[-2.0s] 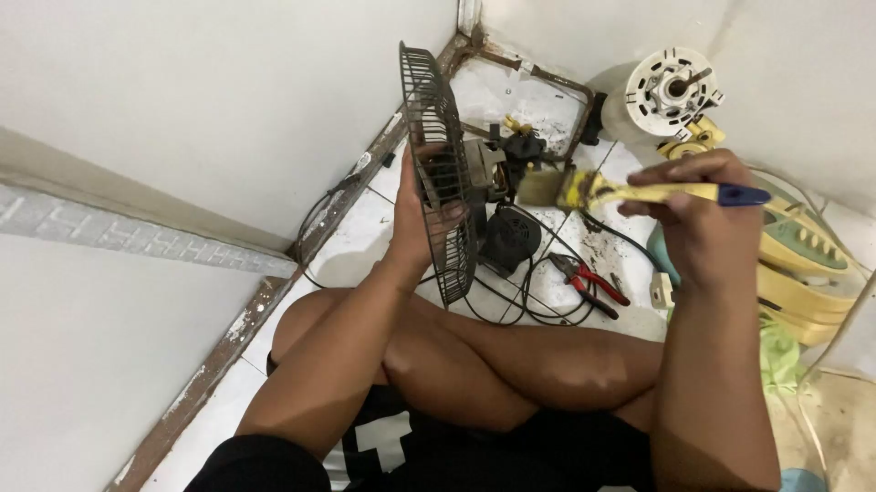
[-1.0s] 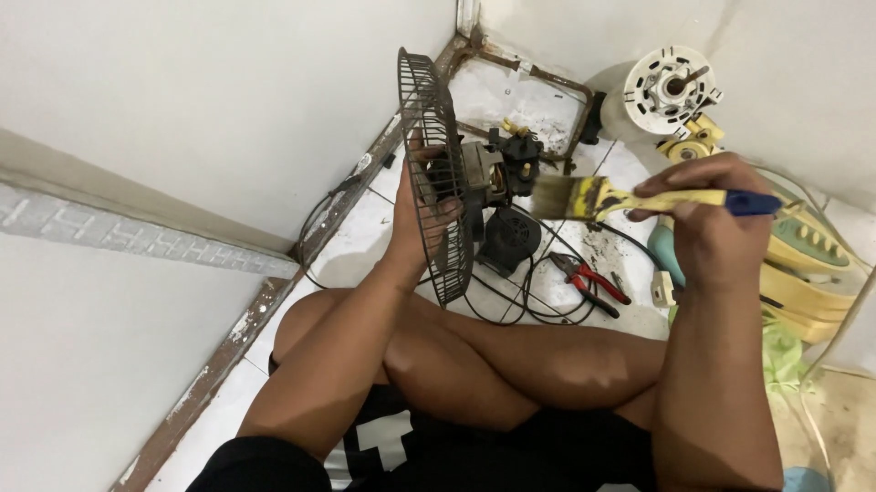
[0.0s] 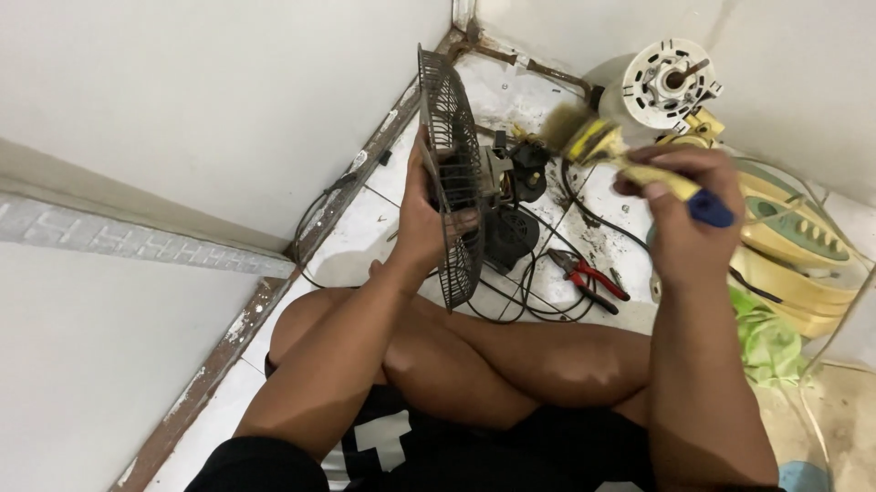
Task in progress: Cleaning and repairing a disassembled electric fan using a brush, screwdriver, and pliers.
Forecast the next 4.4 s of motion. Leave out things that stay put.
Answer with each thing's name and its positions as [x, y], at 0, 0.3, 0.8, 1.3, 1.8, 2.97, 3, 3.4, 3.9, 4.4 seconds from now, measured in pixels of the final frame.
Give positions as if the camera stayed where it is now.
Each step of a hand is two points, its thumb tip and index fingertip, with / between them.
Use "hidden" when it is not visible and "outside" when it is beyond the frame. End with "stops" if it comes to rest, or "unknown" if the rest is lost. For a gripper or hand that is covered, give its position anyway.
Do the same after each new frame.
black fan grille with motor: [469, 175] [469, 174] [474, 177] [473, 178] [483, 187] [481, 187] [482, 187] [488, 189] [465, 179] [449, 179]
yellow paintbrush with blue tip: [630, 161] [650, 168] [629, 161] [593, 173] [572, 186] [590, 176] [586, 176] [613, 167] [570, 194] [531, 202]
left hand: [486, 213]/[424, 125] [482, 204]/[437, 133] [489, 221]/[433, 131] [490, 220]/[431, 131] [495, 238]/[447, 133] [491, 226]/[444, 136] [490, 226]/[444, 135] [493, 237]/[454, 140] [474, 199]/[432, 137] [433, 173]/[431, 150]
right hand: [652, 186]/[665, 171] [686, 191]/[695, 171] [654, 197]/[663, 182] [615, 213]/[615, 194] [599, 205]/[596, 198] [626, 195]/[620, 194] [620, 193]/[614, 194] [654, 184]/[652, 175] [597, 207]/[595, 194] [544, 232]/[547, 217]

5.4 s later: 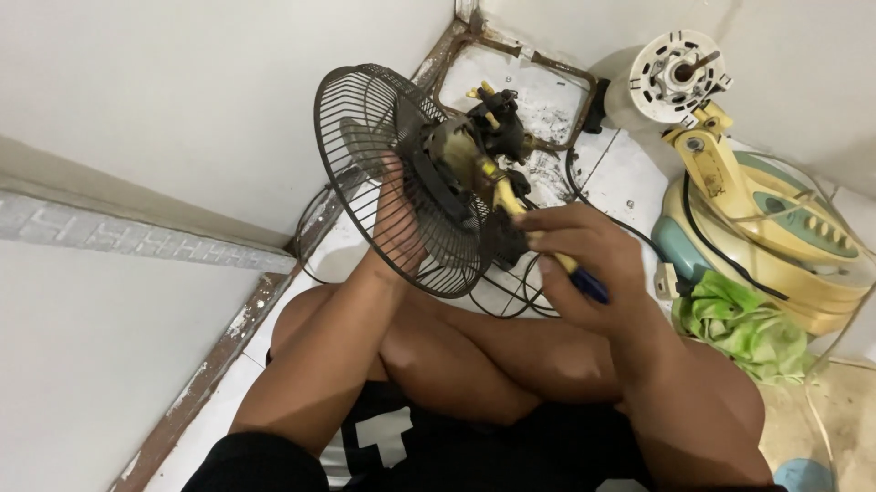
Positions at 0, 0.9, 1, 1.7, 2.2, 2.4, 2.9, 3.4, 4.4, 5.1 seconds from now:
black fan grille with motor: [431, 171] [469, 181] [469, 185] [472, 189] [483, 186] [491, 185] [503, 183] [488, 176] [500, 205] [481, 162]
yellow paintbrush with blue tip: [512, 208] [599, 201] [593, 204] [598, 207] [610, 213] [600, 224] [585, 240] [589, 234] [634, 244] [566, 240]
left hand: [391, 147]/[446, 138] [422, 170]/[470, 169] [427, 171]/[472, 165] [430, 169]/[484, 162] [456, 184]/[487, 162] [464, 195]/[481, 141] [468, 179]/[468, 134] [401, 149]/[492, 143] [400, 217]/[440, 185] [385, 139]/[458, 126]
right hand: [544, 255]/[534, 241] [547, 223]/[589, 126] [539, 228]/[583, 125] [532, 223]/[572, 150] [545, 214]/[587, 151] [561, 200]/[599, 148] [579, 185]/[602, 147] [549, 192]/[595, 147] [637, 170]/[624, 154] [635, 147]/[598, 161]

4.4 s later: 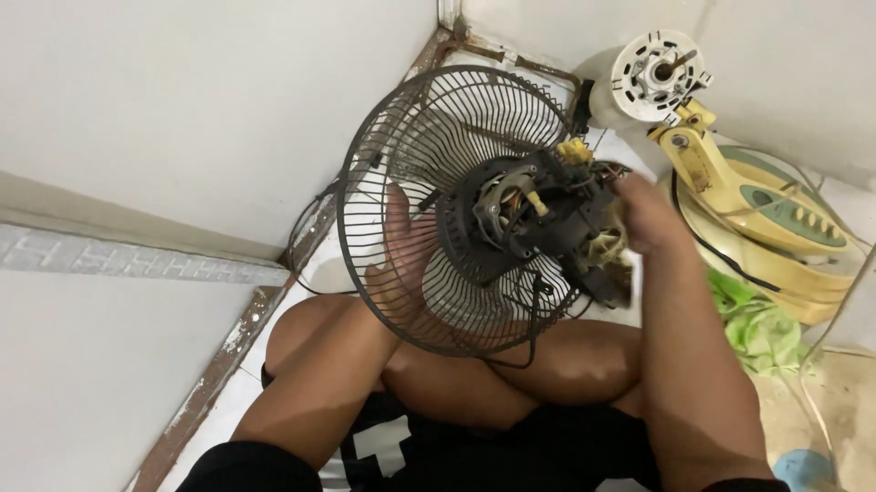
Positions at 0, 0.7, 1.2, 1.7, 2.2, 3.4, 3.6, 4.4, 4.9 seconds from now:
black fan grille with motor: [486, 212] [465, 170] [457, 163] [461, 164] [441, 152] [412, 152] [414, 154] [434, 160] [422, 154]
yellow paintbrush with blue tip: [619, 246] [551, 243] [553, 243] [544, 243] [521, 247] [663, 144] [626, 123] [573, 162] [673, 165]
left hand: [387, 226]/[426, 194] [370, 151]/[440, 135] [350, 153]/[418, 138] [366, 148]/[422, 143] [343, 152]/[408, 129] [328, 158]/[392, 130] [333, 155]/[400, 128] [369, 159]/[437, 145] [353, 161]/[421, 148]
right hand: [618, 174]/[605, 158] [613, 151]/[578, 166] [622, 156]/[589, 168] [611, 169]/[582, 181] [591, 186]/[562, 190] [839, 149]/[755, 142] [759, 135]/[686, 125] [627, 156]/[616, 157] [764, 192]/[745, 194]

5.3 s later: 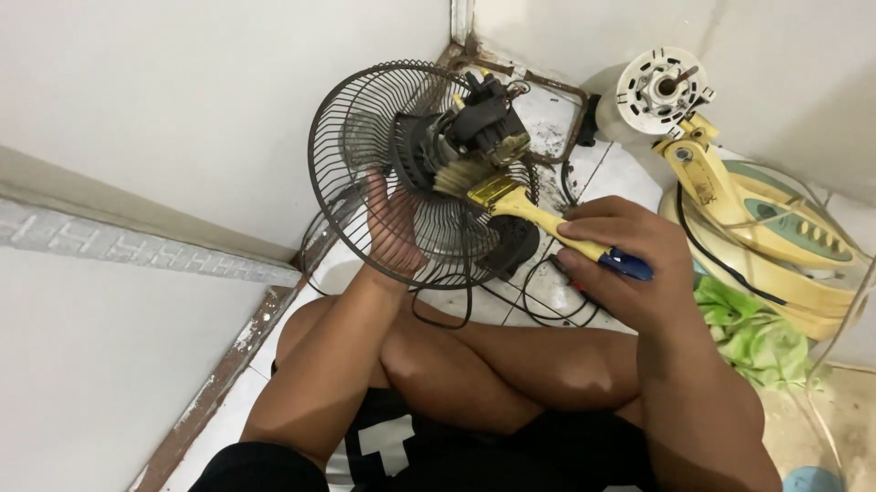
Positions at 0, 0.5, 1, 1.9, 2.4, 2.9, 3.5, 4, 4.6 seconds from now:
black fan grille with motor: [431, 161] [430, 160] [477, 176] [513, 166] [527, 180] [509, 226] [513, 228] [510, 236] [512, 235]
yellow paintbrush with blue tip: [531, 213] [695, 166] [595, 229] [602, 236] [605, 239] [630, 276] [652, 279] [647, 274] [663, 206]
left hand: [371, 170]/[430, 154] [362, 172]/[422, 158] [393, 174]/[463, 167] [369, 154]/[415, 136] [412, 154]/[424, 159] [443, 182]/[430, 189] [450, 182]/[434, 180] [464, 191]/[439, 175] [496, 258]/[502, 185]
right hand: [560, 256]/[566, 229] [751, 215]/[756, 186] [607, 156]/[587, 161] [646, 162]/[623, 154] [643, 161]/[630, 171] [606, 235]/[600, 242] [613, 252]/[608, 261] [594, 251]/[598, 243] [636, 216]/[644, 198]

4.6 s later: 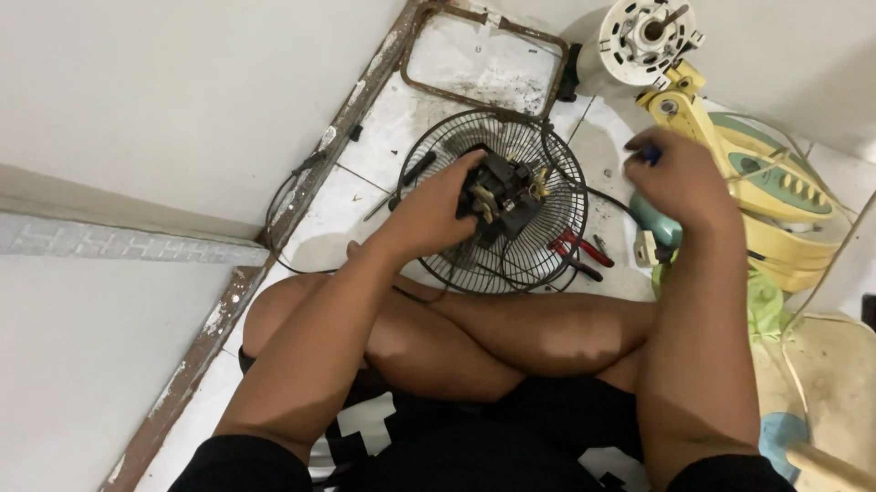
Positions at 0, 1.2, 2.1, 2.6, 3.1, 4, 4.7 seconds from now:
yellow paintbrush with blue tip: [649, 164] [555, 117] [558, 129] [643, 160] [618, 186] [593, 194] [599, 210]
left hand: [475, 226]/[478, 147] [485, 213]/[481, 150] [483, 219]/[470, 155] [481, 211]/[471, 175] [479, 209]/[467, 178] [363, 178]/[362, 175] [368, 207]/[368, 204]
right hand: [621, 175]/[629, 156] [570, 79]/[579, 79] [558, 120]/[574, 117] [635, 145]/[655, 139] [610, 181]/[623, 170] [591, 238]/[602, 243] [590, 206]/[602, 206]

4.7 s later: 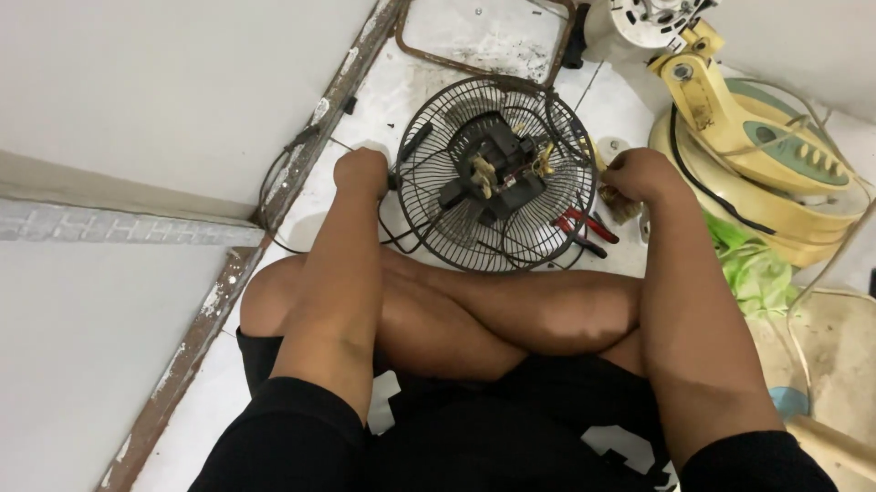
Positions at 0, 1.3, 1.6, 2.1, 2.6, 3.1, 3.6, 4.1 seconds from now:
yellow paintbrush with blue tip: [610, 184] hidden hidden [609, 146] stops
black-handled screwdriver: [409, 148] [566, 130] [537, 114] [509, 129] [507, 134] [515, 146] [529, 142] [507, 182]
left hand: [374, 181]/[373, 178] [509, 149]/[515, 108] [505, 152]/[501, 125] [476, 172]/[480, 141] [495, 177]/[491, 147] [498, 176]/[495, 151] [453, 175]/[460, 153] [465, 180]/[469, 167]
right hand: [601, 179]/[614, 179] [556, 139]/[574, 116] [515, 125]/[537, 100] [487, 149]/[503, 115] [504, 151]/[499, 100] [499, 152]/[512, 116] [522, 152]/[534, 118] [506, 200]/[512, 176]

